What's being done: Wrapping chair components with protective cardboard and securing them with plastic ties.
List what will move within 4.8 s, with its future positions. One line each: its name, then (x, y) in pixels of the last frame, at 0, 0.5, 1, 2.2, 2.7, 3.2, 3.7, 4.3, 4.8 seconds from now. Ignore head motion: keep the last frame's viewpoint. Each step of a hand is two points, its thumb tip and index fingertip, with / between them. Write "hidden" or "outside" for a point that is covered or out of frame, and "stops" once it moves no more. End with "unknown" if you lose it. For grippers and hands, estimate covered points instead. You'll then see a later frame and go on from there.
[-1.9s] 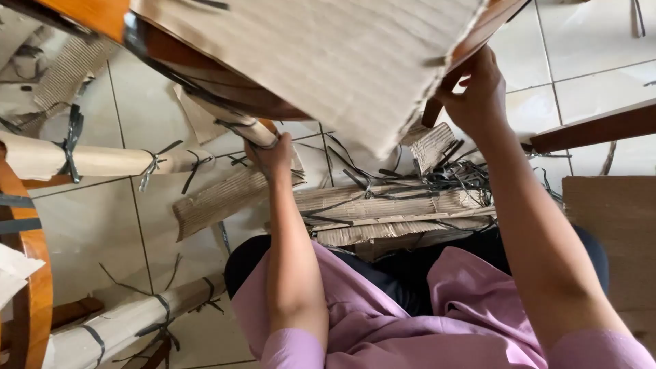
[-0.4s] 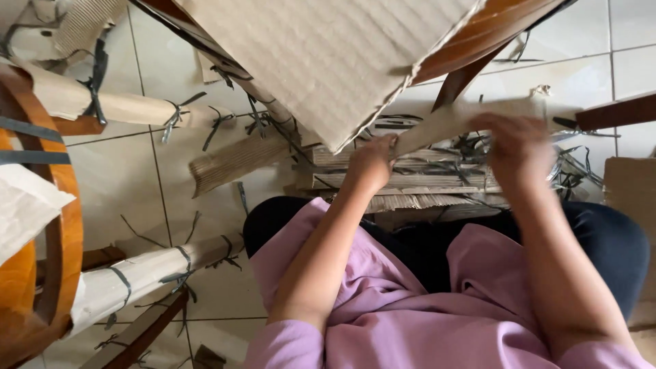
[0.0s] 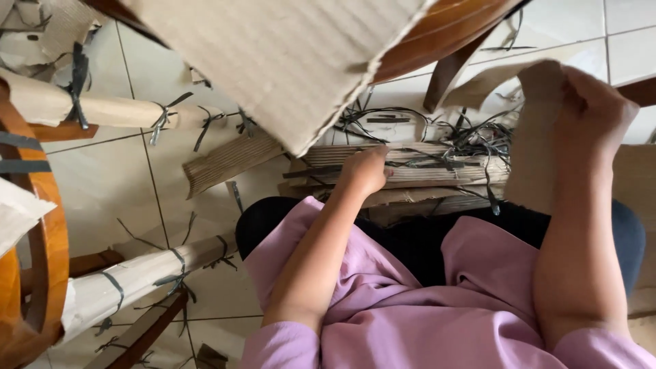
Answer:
thin corrugated cardboard strip: (538, 87) (502, 88) hidden (515, 35) stops
long folded cardboard sleeve: (420, 167) (420, 167) (420, 167) (420, 167) (420, 167) (446, 176) (462, 133) (474, 115) (494, 109)
short black plastic tie: hidden hidden hidden (432, 134) (462, 127) (409, 172) (474, 124) (492, 110) hidden
left hand: (392, 171)/(388, 150) (402, 181)/(407, 161) (406, 181)/(406, 161) (435, 138)/(440, 135) (388, 138)/(395, 132) (387, 148)/(393, 139) (345, 117)/(382, 109) (391, 112)/(390, 105) (461, 150)/(440, 106)
right hand: (574, 84)/(566, 69) (532, 93)/(530, 66) (433, 136)/(431, 136) (438, 149)/(435, 143) (464, 134)/(466, 139) (418, 184)/(409, 185) (491, 141)/(479, 135) (482, 136)/(481, 94) (465, 119)/(481, 98)

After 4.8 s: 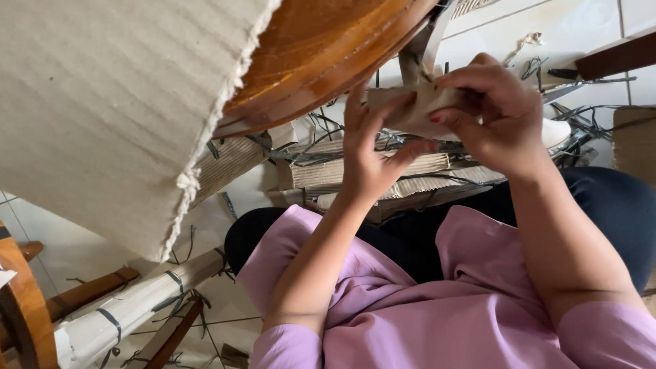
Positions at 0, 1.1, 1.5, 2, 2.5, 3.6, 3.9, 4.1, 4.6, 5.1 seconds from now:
long folded cardboard sleeve: (441, 113) (409, 127) (466, 56) (439, 35) (441, 38) (448, 45) (449, 46) (446, 46) (444, 37) (442, 34)
short black plastic tie: hidden hidden hidden (476, 20) hidden (367, 108) (395, 85) (413, 80) (417, 94) (449, 82)
left hand: (433, 144)/(402, 99) (369, 160)/(377, 143) (418, 91)/(418, 67) (409, 68)/(378, 30) (402, 67)/(393, 42) (389, 79)/(383, 66) (375, 104)/(391, 102) (397, 107)/(411, 108) (436, 107)/(436, 84) (441, 88)/(451, 84)
right hand: (433, 110)/(445, 85) (435, 87)/(427, 78) (510, 53)/(525, 44) (423, 79)/(467, 29) (401, 68)/(425, 33) (412, 63)/(441, 65) (402, 60)/(434, 29) (399, 55)/(438, 14) (452, 66)/(454, 48) (453, 103)/(439, 99)

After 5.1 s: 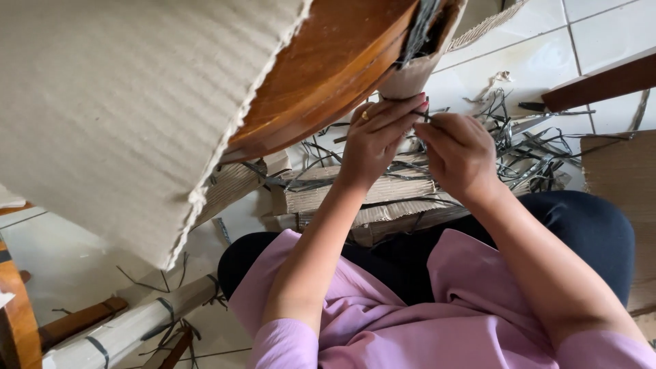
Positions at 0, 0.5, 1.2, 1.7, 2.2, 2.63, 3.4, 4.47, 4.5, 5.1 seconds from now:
short black plastic tie: (422, 115) (415, 104) (408, 108) (395, 114) (398, 115) (402, 106) (418, 103) (409, 105) stops
left hand: (416, 120)/(424, 117) (416, 118)/(419, 119) (397, 113)/(400, 106) (389, 105)/(371, 88) (390, 125)/(402, 130) (372, 133)/(386, 138) (404, 134)/(411, 115) (402, 114)/(412, 110) (401, 114)/(410, 109) (401, 106)/(406, 102)
right hand: (428, 132)/(415, 129) (413, 115)/(406, 115) (425, 111)/(406, 115) (412, 111)/(405, 115) (417, 112)/(410, 117) (439, 88)/(429, 97) (431, 103)/(427, 107) (428, 99)/(416, 110) (427, 98)/(415, 111) (422, 107)/(411, 112)

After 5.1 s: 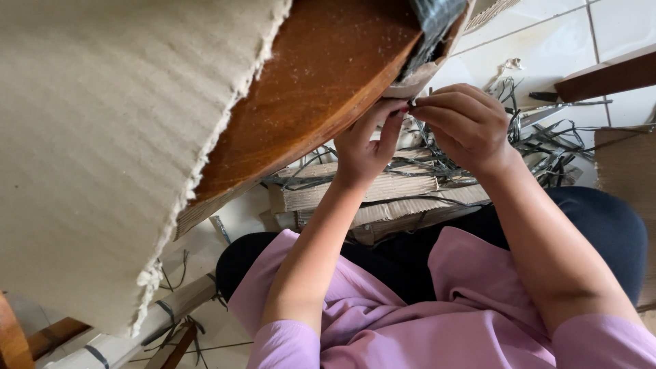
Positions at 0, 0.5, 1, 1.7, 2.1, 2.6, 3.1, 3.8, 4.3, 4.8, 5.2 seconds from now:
thin black plastic tie: hidden hidden hidden hidden hidden hidden (397, 203) (368, 148) (393, 139) (395, 145) (478, 92)
left hand: (402, 106)/(407, 102) (406, 121)/(390, 101) (399, 110)/(385, 100) (408, 114)/(406, 106) (389, 115)/(390, 109) (369, 120)/(372, 112) (372, 239)/(372, 225) (367, 159)/(360, 141) (367, 153)/(370, 159) (354, 152)/(360, 159) (346, 145)/(354, 152)
right hand: (426, 106)/(413, 111) (425, 105)/(410, 107) (415, 101)/(408, 104) (403, 112)/(405, 110) (415, 102)/(408, 110) (428, 109)/(439, 113) (429, 189)/(434, 185) (372, 152)/(373, 149) (414, 127)/(441, 143) (442, 143)/(428, 146) (557, 86)/(552, 84)

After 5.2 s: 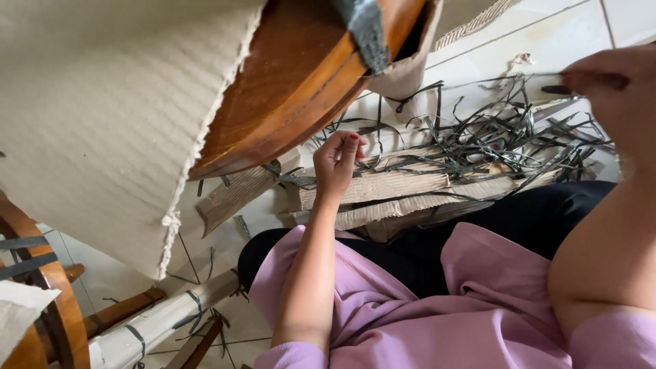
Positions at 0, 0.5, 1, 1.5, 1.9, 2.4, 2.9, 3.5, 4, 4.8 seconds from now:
thin black plastic tie: (482, 81) (490, 10) (509, 65) hidden hidden hidden hidden hidden hidden hidden
long black plastic tie: hidden hidden hidden (412, 157) (411, 157) (414, 115) (416, 130) (419, 116) (433, 122) (466, 49)
left hand: (355, 138)/(363, 145) (349, 121)/(355, 116) (397, 152)/(402, 144) (394, 158)/(396, 150) (395, 150)/(394, 157) (391, 143)/(394, 140) (396, 137)/(401, 134) (395, 136)/(399, 126) (392, 136)/(397, 130) (380, 132)/(384, 121)
right hand: (565, 71)/(559, 68) (525, 19)/(525, 15) (503, 79)/(498, 92) (470, 148)/(461, 156) (472, 141)/(464, 144) (479, 137)/(483, 133) (416, 126)/(425, 125) (447, 102)/(437, 105) (479, 110)/(474, 103) outside

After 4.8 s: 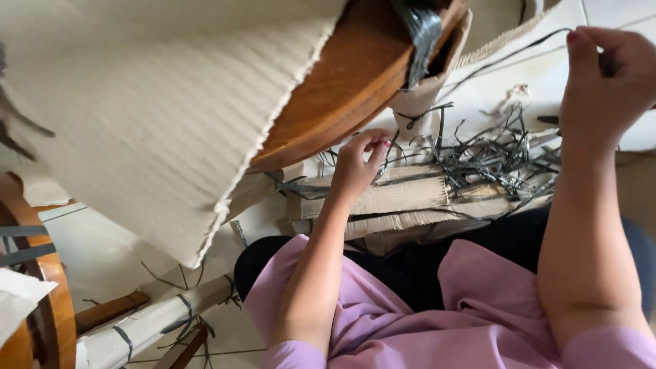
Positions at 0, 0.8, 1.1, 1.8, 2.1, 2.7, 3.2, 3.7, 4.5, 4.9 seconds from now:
long black plastic tie: (472, 75) (440, 81) (459, 61) (464, 80) (462, 74) (387, 133) (413, 140) (406, 156) (395, 150) (413, 138)
left hand: (385, 146)/(390, 136) (378, 133)/(373, 122) (380, 120)/(375, 103) (352, 129)/(356, 114) (376, 115)/(382, 98) (389, 139)/(381, 135) (404, 139)/(411, 140) (405, 149)/(436, 136) (401, 144)/(406, 146) (405, 141)/(405, 135)
right hand: (577, 31)/(584, 30) (453, 72)/(452, 75) (465, 43)/(459, 50) (457, 63)/(453, 72) (452, 57)/(445, 59) (480, 97)/(455, 101) (408, 165)/(416, 159) (397, 189)/(374, 176) (422, 135)/(440, 118) (424, 133)/(428, 139)

